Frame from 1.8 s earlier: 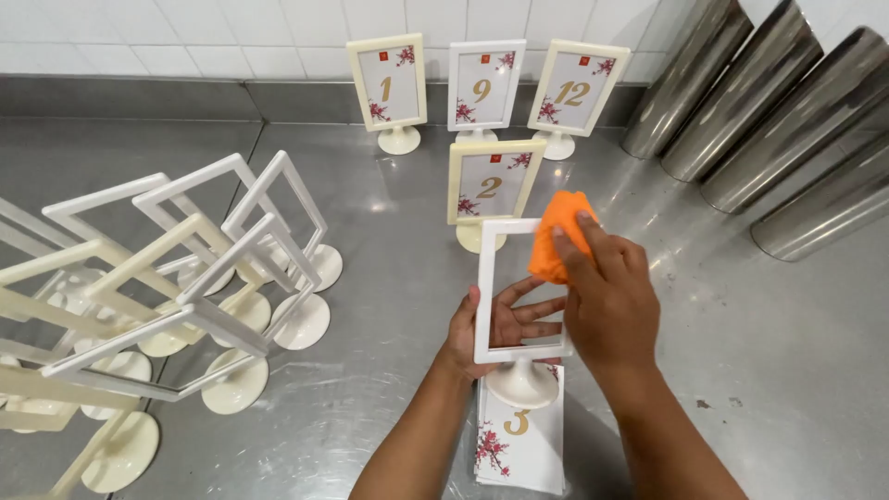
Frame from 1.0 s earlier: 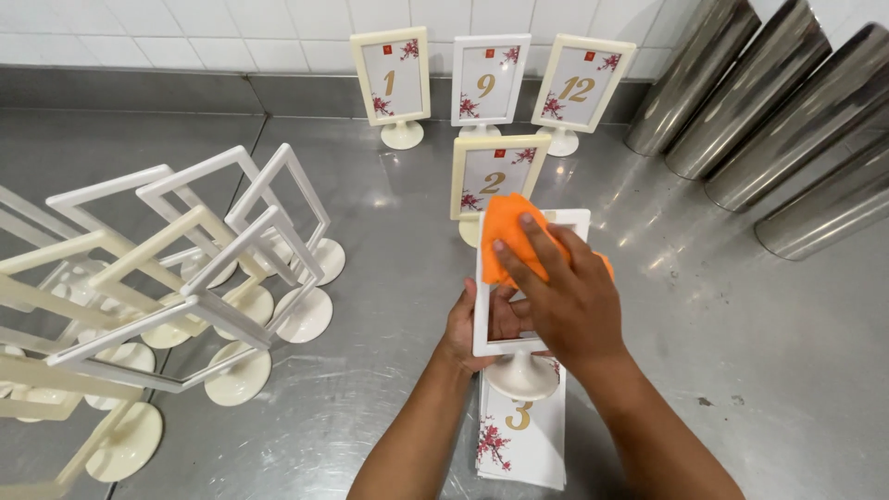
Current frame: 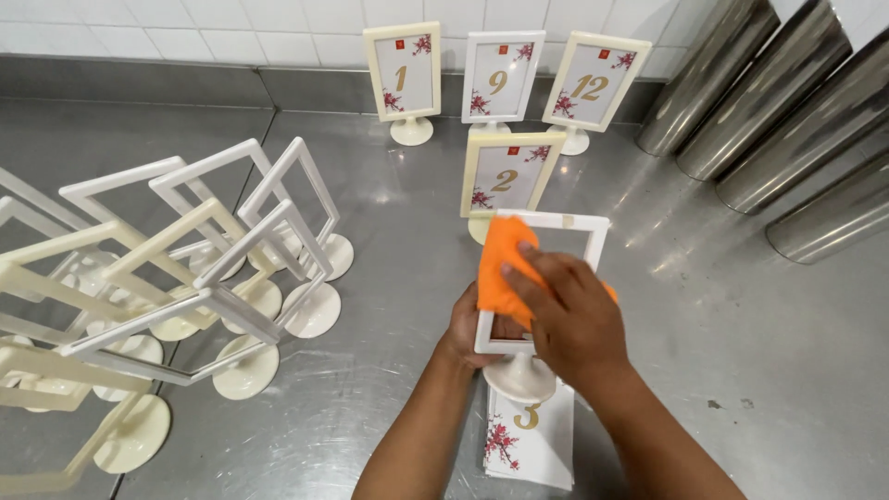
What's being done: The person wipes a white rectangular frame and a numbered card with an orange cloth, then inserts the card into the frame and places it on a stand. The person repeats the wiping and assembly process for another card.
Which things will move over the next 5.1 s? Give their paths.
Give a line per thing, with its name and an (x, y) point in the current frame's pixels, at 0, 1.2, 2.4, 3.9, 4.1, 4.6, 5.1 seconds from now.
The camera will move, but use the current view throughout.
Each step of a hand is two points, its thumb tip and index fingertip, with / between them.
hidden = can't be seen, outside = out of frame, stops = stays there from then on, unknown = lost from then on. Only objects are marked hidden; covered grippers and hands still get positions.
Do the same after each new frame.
white plastic sign frame with round base: (539, 289) (517, 269) (513, 268) (511, 273) (517, 273) (507, 271) (517, 274)
orange cloth: (508, 271) (526, 348) (647, 346) (622, 333) (525, 373) (553, 360) (521, 373)
left hand: (480, 264)/(553, 272) (463, 262)/(530, 255) (470, 275)/(534, 246) (443, 271)/(531, 251) (458, 273)/(540, 253) (447, 268)/(528, 249) (458, 272)/(536, 254)
right hand: (549, 289)/(509, 269) (527, 399)/(485, 358) (522, 359)/(535, 314) (648, 339)/(635, 313) (554, 388)/(521, 370) (591, 380)/(551, 354) (547, 380)/(519, 365)

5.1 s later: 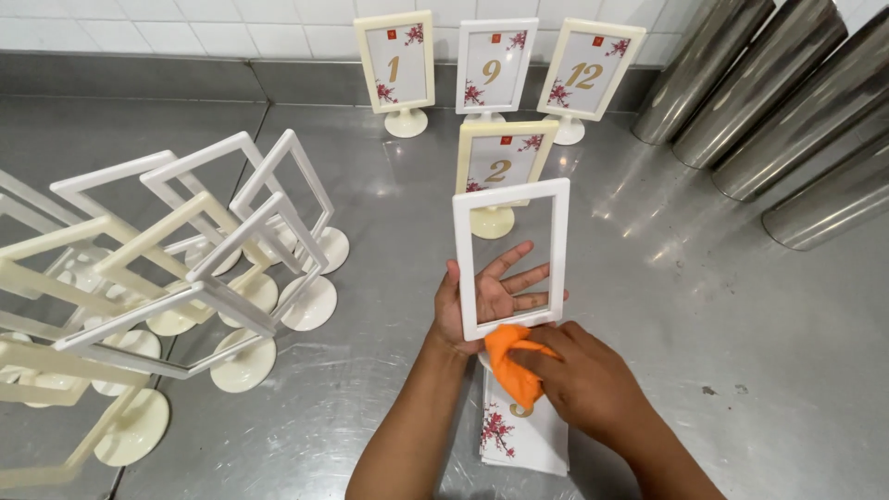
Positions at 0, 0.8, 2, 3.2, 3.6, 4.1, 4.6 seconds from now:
white plastic sign frame with round base: (511, 264) (502, 260) (515, 268) (511, 270) (522, 280) stops
orange cloth: (517, 362) (560, 330) (534, 318) (548, 294) (578, 252) (582, 266) (572, 258)
left hand: (452, 263)/(530, 244) (443, 255)/(525, 245) (459, 259)/(535, 253) (452, 261)/(528, 253) (456, 270)/(541, 263) (451, 260)/(533, 252) (457, 266)/(536, 255)
right hand: (543, 369)/(515, 355) (598, 350)/(565, 311) (572, 346)/(526, 324) (580, 317)/(551, 293) (591, 291)/(573, 257) (601, 307)/(587, 264) (598, 294)/(573, 264)

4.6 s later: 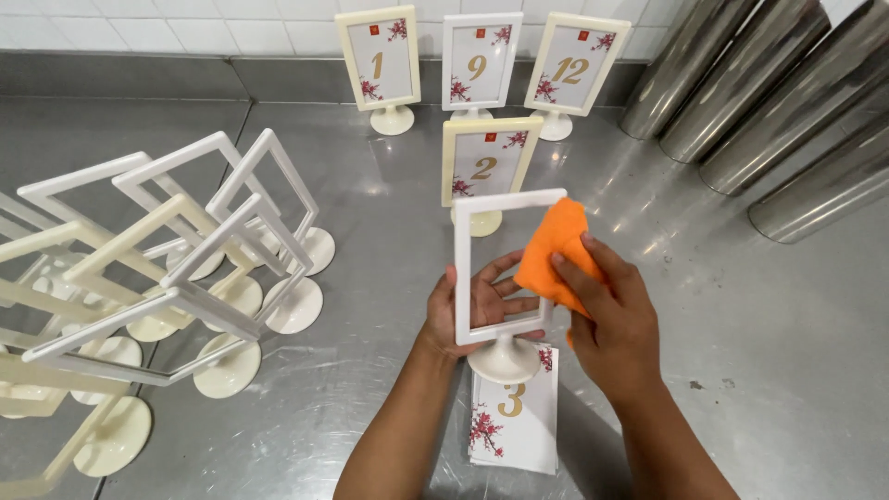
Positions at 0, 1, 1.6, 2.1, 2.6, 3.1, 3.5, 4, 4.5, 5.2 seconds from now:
white plastic sign frame with round base: (507, 272) (520, 283) (522, 282) (511, 269) (515, 274) (514, 275) (495, 270) (492, 265) (517, 258) (513, 209)
orange cloth: (557, 256) (581, 232) (596, 230) (476, 337) (471, 310) (472, 326) (533, 337) (617, 321) (632, 326) (632, 326)
left hand: (443, 265)/(522, 252) (467, 275)/(538, 262) (463, 269)/(542, 261) (452, 263)/(528, 252) (453, 260)/(535, 261) (453, 257)/(533, 260) (437, 261)/(515, 247) (425, 261)/(512, 243) (453, 260)/(477, 238) (486, 259)/(455, 219)
right hand: (584, 292)/(558, 262) (614, 263)/(583, 229) (627, 262)/(602, 229) (508, 353)/(463, 337) (505, 337)/(464, 309) (516, 397)/(461, 331) (564, 358)/(528, 338) (581, 344)/(591, 301) (553, 294)/(557, 267) (542, 233)/(543, 221)

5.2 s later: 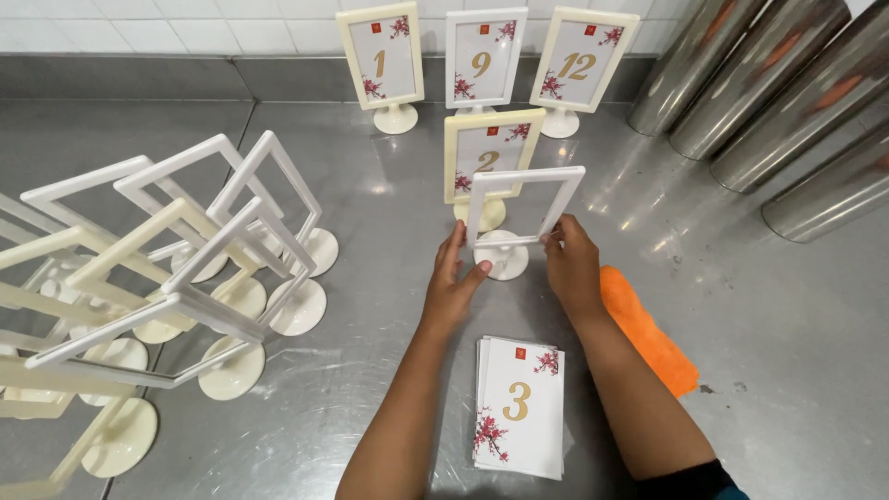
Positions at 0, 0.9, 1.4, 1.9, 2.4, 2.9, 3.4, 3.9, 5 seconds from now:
orange cloth: (647, 332) (647, 332) (647, 332) (647, 332) (606, 309) (518, 285) (505, 302) (516, 299) (542, 290)
clear plastic sheet: hidden (522, 386) (523, 373) (521, 338) (510, 326) (502, 325) (495, 327) (496, 321) (496, 300)
left hand: (490, 264)/(459, 222) (502, 355)/(504, 325) (509, 328)/(507, 322) (480, 286)/(553, 280) (465, 285)/(530, 272) (468, 295)/(521, 279) (456, 285)/(540, 280) (456, 285)/(519, 275) (456, 278)/(515, 261)
right hand: (548, 236)/(548, 224) (540, 371)/(544, 332) (560, 341)/(556, 317) (573, 290)/(598, 237) (619, 331)/(609, 304) (530, 311)/(512, 290) (538, 332)/(503, 307) (546, 327)/(512, 300) (574, 332)/(539, 294)

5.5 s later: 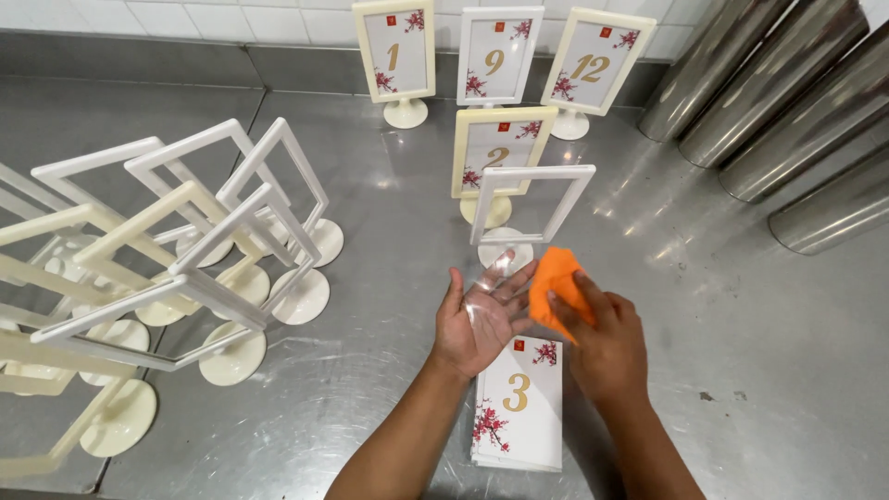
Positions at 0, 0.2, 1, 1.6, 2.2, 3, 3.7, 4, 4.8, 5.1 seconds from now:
orange cloth: (558, 290) (613, 277) (631, 320) (631, 320) (580, 271) (539, 292) (548, 290) (503, 321) (542, 315) (522, 323)
clear plastic sheet: (493, 301) (501, 306) (517, 318) (511, 309) (520, 315) (513, 315) (507, 309) (504, 306) (503, 305) (496, 301)
left hand: (449, 269)/(510, 252) (449, 270)/(514, 253) (524, 298)/(507, 262) (461, 276)/(533, 266) (487, 283)/(541, 273) (483, 280)/(550, 280) (474, 270)/(531, 259) (468, 270)/(535, 267) (467, 266)/(533, 266) (453, 263)/(523, 256)
right hand: (579, 323)/(554, 297) (616, 314)/(613, 276) (518, 375)/(531, 369) (568, 324)/(567, 294) (584, 322)/(579, 285) (558, 324)/(534, 300) (575, 341)/(540, 301) (537, 355)/(495, 334) (561, 342)/(537, 326) (554, 348)/(520, 333)

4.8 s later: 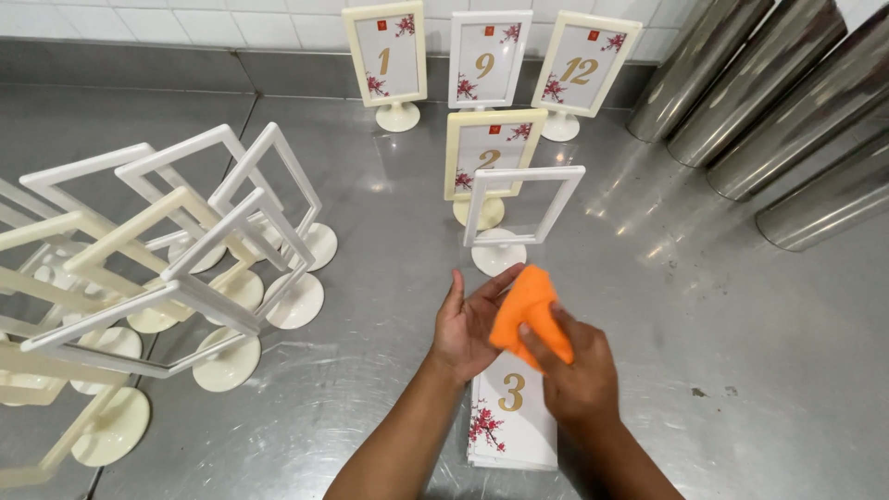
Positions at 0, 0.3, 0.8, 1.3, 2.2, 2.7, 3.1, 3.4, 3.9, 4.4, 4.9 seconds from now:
white plastic sign frame with round base: (520, 211) (520, 211) (520, 211) (520, 211) (520, 211) (517, 209) (481, 230) (442, 251) (460, 265) stops
orange cloth: (531, 315) (511, 323) (524, 311) (527, 306) (622, 300) stops
clear plastic sheet: (495, 306) (488, 302) (494, 307) (506, 317) (547, 320) (585, 291) (592, 290) (598, 282) (611, 245) (595, 244) (583, 241)
left hand: (458, 268)/(524, 267) (444, 265)/(513, 257) (457, 268)/(524, 265) (483, 280)/(550, 296) (530, 342)/(565, 314) (471, 248)/(456, 225) (419, 240)/(423, 229) (373, 258)/(384, 242) (391, 264)/(401, 247) (393, 265)/(406, 248) (395, 264)/(408, 250)
right hand: (552, 341)/(528, 326) (546, 347)/(512, 333) (559, 340)/(526, 319) (551, 333)/(525, 314) (572, 330)/(585, 281) (598, 315)/(598, 305) (594, 319)/(602, 312) (609, 309)/(617, 301) (642, 251)/(655, 252) (618, 252)/(633, 253) (609, 249)/(626, 248)

